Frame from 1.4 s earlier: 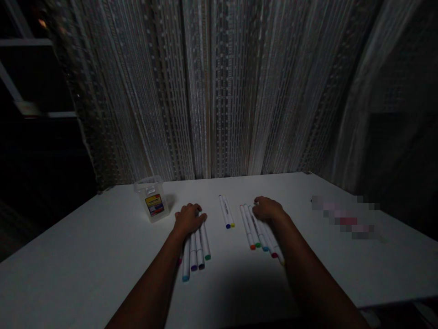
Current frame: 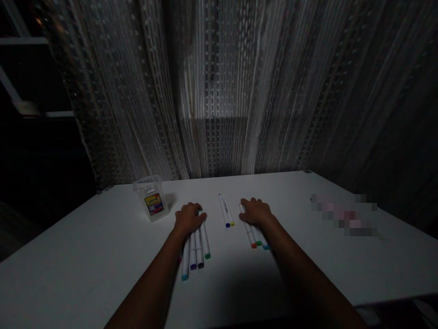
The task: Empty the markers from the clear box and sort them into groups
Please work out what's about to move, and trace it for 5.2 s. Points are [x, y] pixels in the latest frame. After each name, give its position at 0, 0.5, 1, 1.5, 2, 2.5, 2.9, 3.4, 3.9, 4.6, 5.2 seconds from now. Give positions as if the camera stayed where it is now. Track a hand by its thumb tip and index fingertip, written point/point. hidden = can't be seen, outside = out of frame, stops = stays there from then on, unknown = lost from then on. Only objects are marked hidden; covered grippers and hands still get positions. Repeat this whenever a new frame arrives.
bunch of white markers with pink, blue, purple, black and green caps: [194, 243] [194, 243] [194, 244] [194, 245] [195, 244] [194, 245] [194, 243] [194, 243] [193, 238] [191, 232] [191, 234]
bunch of white markers with orange, green, blue, red and yellow caps: [258, 230] [261, 228] [264, 228] [265, 229] [265, 229] [264, 228] [267, 228] [267, 228] [260, 224] [257, 222] [260, 226]
left hand: [204, 213]/[201, 210] [206, 214]/[202, 210] [205, 213]/[201, 210] [205, 213]/[201, 210] [205, 213]/[201, 209] [203, 212]/[200, 210] [197, 219]/[197, 209] [180, 272]/[182, 249] [184, 261]/[184, 241] [205, 217]/[199, 203] [196, 212]/[192, 203]
right hand: [242, 215]/[243, 203] [245, 210]/[247, 202] [245, 208]/[245, 200] [247, 210]/[246, 201] [248, 209]/[248, 200] [246, 206]/[250, 202] [255, 209]/[262, 201] [277, 260]/[279, 235] [272, 246]/[273, 227] [244, 210]/[250, 196] [247, 205]/[250, 195]

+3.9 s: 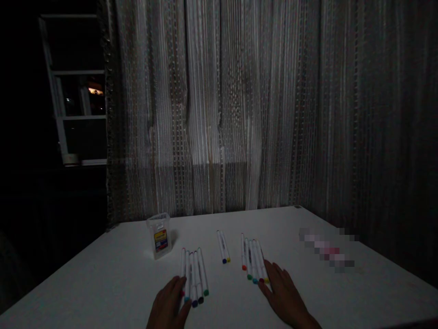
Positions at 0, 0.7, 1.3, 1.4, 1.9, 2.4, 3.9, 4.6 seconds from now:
bunch of white markers with orange, green, blue, red and yellow caps: [253, 260] [251, 259] [255, 264] [255, 264] [256, 267] [258, 270] [257, 266] [257, 270]
left hand: [185, 300]/[184, 279] [204, 253]/[199, 240] [197, 249]/[193, 240] [197, 249]/[193, 241] [201, 253]/[202, 245] [199, 257]/[198, 245] [204, 244]/[202, 237] [199, 243]/[196, 235]
right hand: [261, 280]/[263, 261] [238, 246]/[243, 232] [241, 241]/[243, 231] [240, 240]/[241, 232] [244, 240]/[243, 232] [244, 243]/[243, 235] [241, 240]/[241, 236] [241, 238]/[243, 231]

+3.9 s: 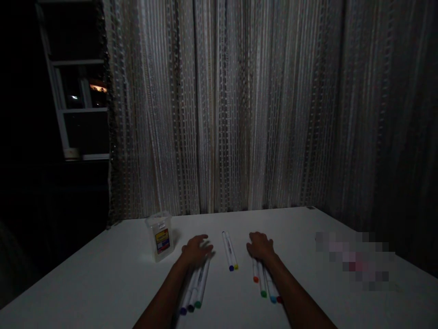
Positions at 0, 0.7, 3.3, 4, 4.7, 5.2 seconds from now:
left hand: [208, 248]/[206, 239] [203, 246]/[199, 237] [187, 276]/[192, 274] [228, 311]/[229, 305] unknown

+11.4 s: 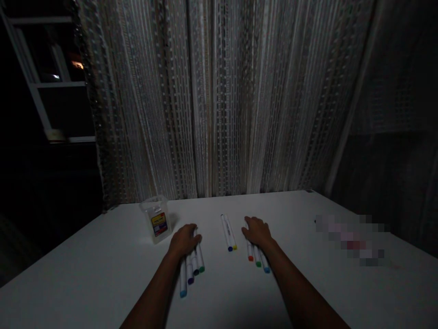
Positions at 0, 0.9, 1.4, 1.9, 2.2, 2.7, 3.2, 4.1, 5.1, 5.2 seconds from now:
bunch of white markers with pink, blue, purple, black and green caps: [191, 259] [190, 259] [190, 259] [184, 266] [183, 266] [183, 266] stops

